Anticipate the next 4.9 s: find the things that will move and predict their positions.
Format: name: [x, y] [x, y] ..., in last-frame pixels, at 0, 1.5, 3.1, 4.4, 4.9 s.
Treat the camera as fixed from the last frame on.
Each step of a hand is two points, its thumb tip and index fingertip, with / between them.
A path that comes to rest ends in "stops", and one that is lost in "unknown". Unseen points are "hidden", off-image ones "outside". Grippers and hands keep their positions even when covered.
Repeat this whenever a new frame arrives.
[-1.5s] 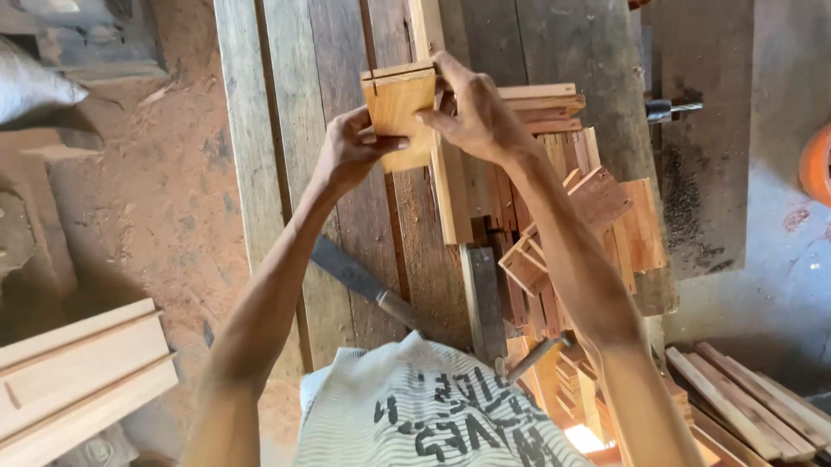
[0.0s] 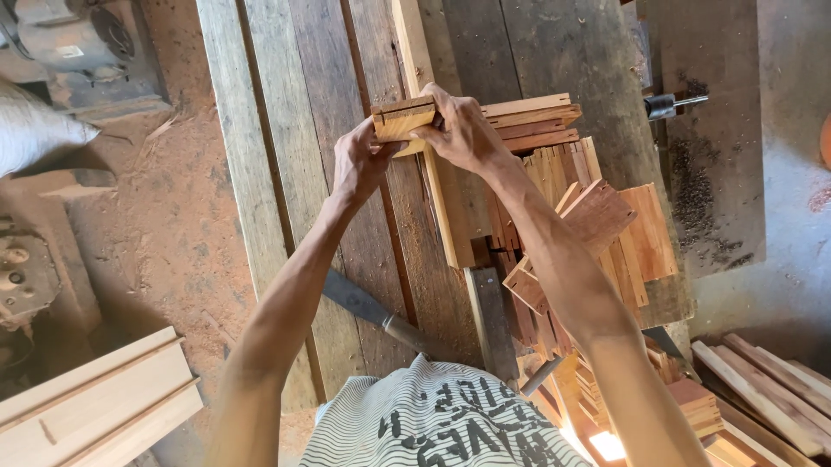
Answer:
light wooden board with grooved ends: [404, 125] [558, 457] [530, 424] hidden hidden
light wooden board with grooved ends: hidden hidden hidden [285, 362] [303, 337]
reddish wooden board with grooved ends: hidden hidden hidden [301, 362] [314, 339]
square-tipped machete knife: [377, 314] [377, 314] [377, 314] [375, 360] [356, 383]
left hand: [405, 138]/[392, 119] [599, 409]/[589, 413] [501, 441]/[494, 438] [317, 385]/[284, 384] [327, 362]/[299, 353]
right hand: [410, 124]/[425, 105] [540, 441]/[539, 454] [623, 407]/[634, 429] [392, 391]/[383, 354] [379, 414]/[370, 379]

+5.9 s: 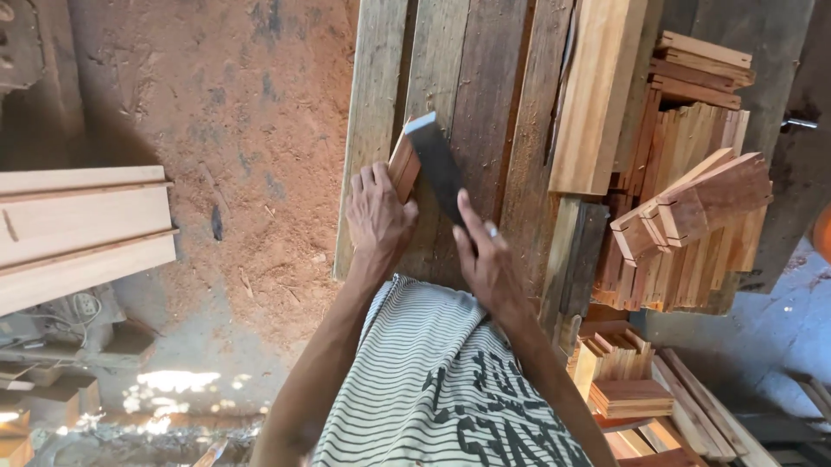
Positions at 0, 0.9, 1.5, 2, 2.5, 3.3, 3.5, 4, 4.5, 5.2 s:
light wooden board with grooved ends: [399, 158] [408, 143] [413, 174] [416, 168] [407, 173] [402, 138] [397, 110] [643, 127] [624, 80] [609, 76]
reddish wooden board with grooved ends: [409, 170] [432, 187] [428, 195] [433, 184] [445, 215] stops
square-tipped machete knife: [448, 192] [553, 204] [463, 170] [470, 149] [491, 172] [483, 227] [483, 232] [477, 242] stops
left hand: [407, 202]/[384, 171] [397, 205]/[381, 188] [417, 234]/[393, 200] [415, 236]/[392, 200] [410, 261]/[351, 213] [382, 209]/[375, 185] [377, 177]/[366, 168] [627, 131]/[667, 102] [590, 103]/[601, 65] [591, 94]/[600, 64]
right hand: [459, 227]/[464, 189] [550, 274]/[588, 231] [460, 221]/[470, 181] [478, 210]/[492, 174] [478, 229]/[512, 189] [492, 273]/[517, 237] [502, 281]/[518, 248] [607, 132]/[690, 52] [641, 81]/[667, 65] [614, 88]/[651, 52]

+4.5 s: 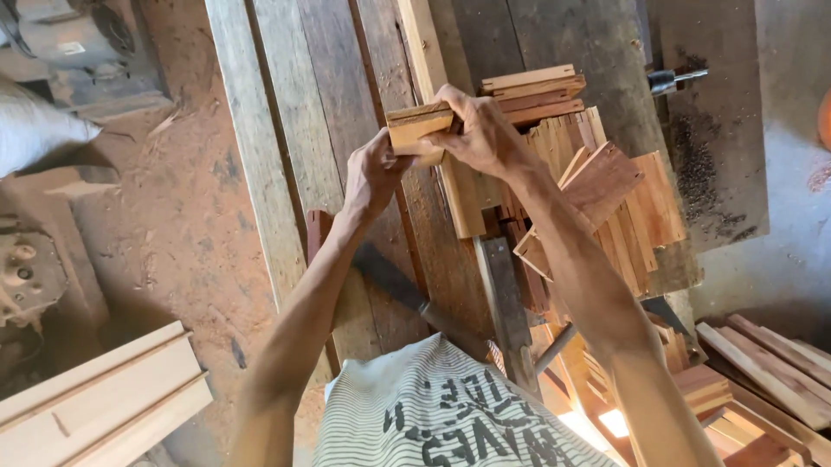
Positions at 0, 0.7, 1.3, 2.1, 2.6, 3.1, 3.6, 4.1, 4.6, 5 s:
light wooden board with grooved ends: [419, 132] [419, 128] [420, 119] [415, 85] [424, 88] [420, 131] [423, 132] [420, 122] [415, 110] [408, 84]
left hand: [412, 156]/[402, 127] [414, 146]/[405, 124] [413, 135]/[401, 120] [407, 99]/[396, 78] [397, 116]/[391, 104] [398, 164]/[386, 120] [420, 147]/[410, 127] [414, 141]/[405, 124] [410, 127]/[400, 115] [405, 104]/[395, 86]
right hand: [425, 131]/[436, 111] [430, 133]/[440, 96] [431, 122]/[442, 97] [423, 89]/[436, 61] [459, 100]/[495, 19] [431, 129]/[434, 114] [431, 138]/[439, 117] [432, 132]/[440, 98] [427, 116]/[436, 86] [418, 82]/[430, 66]

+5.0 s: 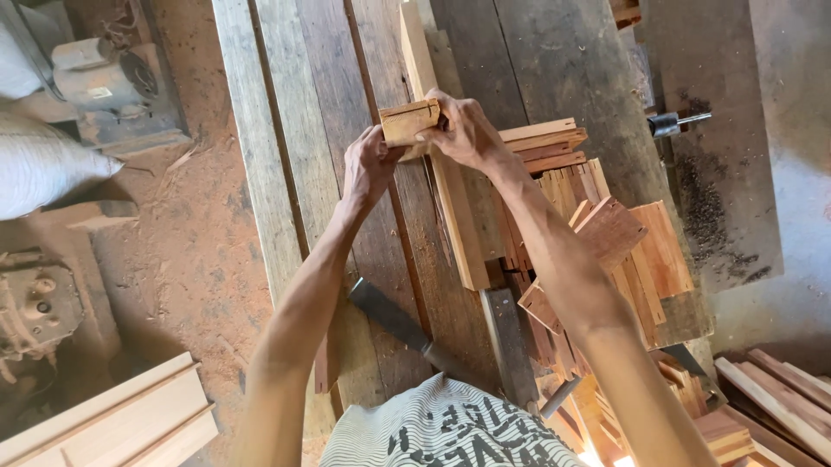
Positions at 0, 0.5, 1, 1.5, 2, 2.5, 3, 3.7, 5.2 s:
light wooden board with grooved ends: [409, 126] [371, 140] [415, 177] [423, 169] [420, 156] [415, 138] [388, 144] [422, 178] [414, 133]
left hand: [406, 145]/[396, 128] [365, 172]/[341, 136] [415, 191]/[403, 173] [421, 187]/[411, 169] [418, 169]/[406, 153] [413, 152]/[400, 138] [380, 149]/[377, 134] [418, 198]/[406, 183] [410, 146]/[394, 140]
right hand: [418, 125]/[430, 109] [390, 187]/[411, 157] [419, 186]/[427, 154] [429, 177]/[441, 144] [424, 163]/[442, 133] [423, 142]/[435, 115] [450, 151]/[445, 106] [432, 185]/[435, 169] [421, 136]/[433, 113]

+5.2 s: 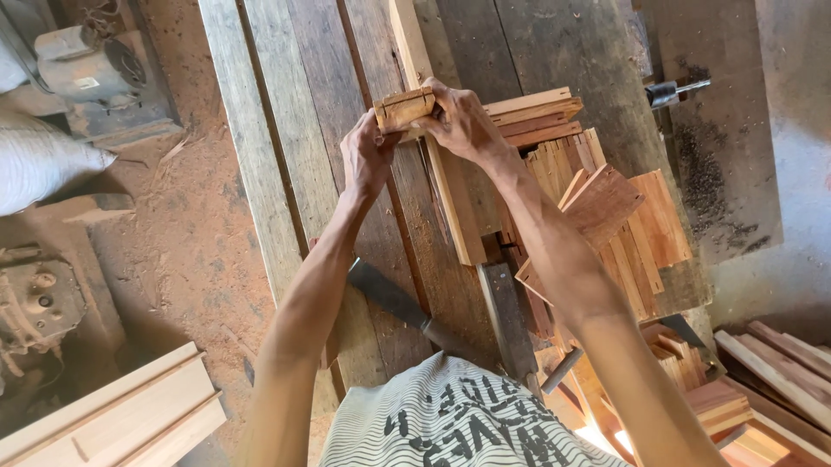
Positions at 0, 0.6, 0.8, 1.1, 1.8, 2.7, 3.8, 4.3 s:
light wooden board with grooved ends: [405, 113] [366, 285] [392, 328] [397, 351] outside [500, 464] hidden hidden
reddish wooden board with grooved ends: [328, 350] [328, 350] [328, 350] outside [399, 342] [523, 374] outside outside
square-tipped machete knife: [409, 313] [409, 313] [409, 313] [409, 313] [409, 313] [409, 313] [404, 351] [399, 365]
left hand: [401, 127]/[385, 121] [352, 283]/[346, 290] [335, 338]/[301, 341] [300, 371]/[297, 360] [366, 315]/[342, 298] [429, 349]/[431, 312] [297, 399]/[270, 326] [261, 377]/[281, 339]
right hand: [413, 116]/[424, 92] [425, 352]/[410, 276] [407, 390]/[407, 343] [410, 412]/[411, 370] outside outside [416, 411]/[417, 372] [408, 412]/[413, 377]

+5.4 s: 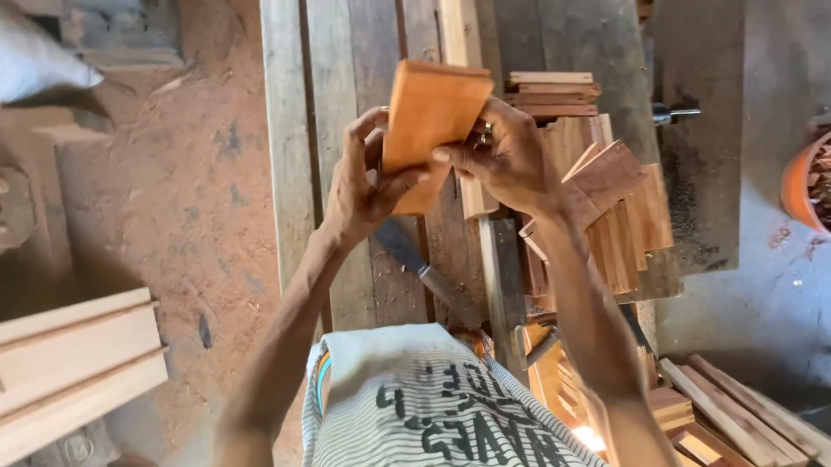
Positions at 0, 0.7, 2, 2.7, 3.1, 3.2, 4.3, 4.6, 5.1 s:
reddish wooden board with grooved ends: [428, 132] [456, 89] [458, 53] [457, 86] [457, 88] [459, 84] [452, 52] [461, 17] [446, 79]
left hand: [418, 164]/[384, 109] [446, 108]/[443, 78] [450, 66]/[445, 40] [407, 74]/[413, 116] [441, 110]/[438, 86] [442, 110]/[439, 87] [444, 66]/[434, 55] [447, 39]/[432, 3] [430, 97]/[428, 73]
right hand: [446, 150]/[461, 102] [463, 98]/[469, 77] [461, 64]/[473, 39] [487, 85]/[487, 66] [471, 95]/[474, 84] [469, 93]/[474, 77] [457, 70]/[477, 29] [462, 31]/[476, 20] [458, 83]/[474, 42]

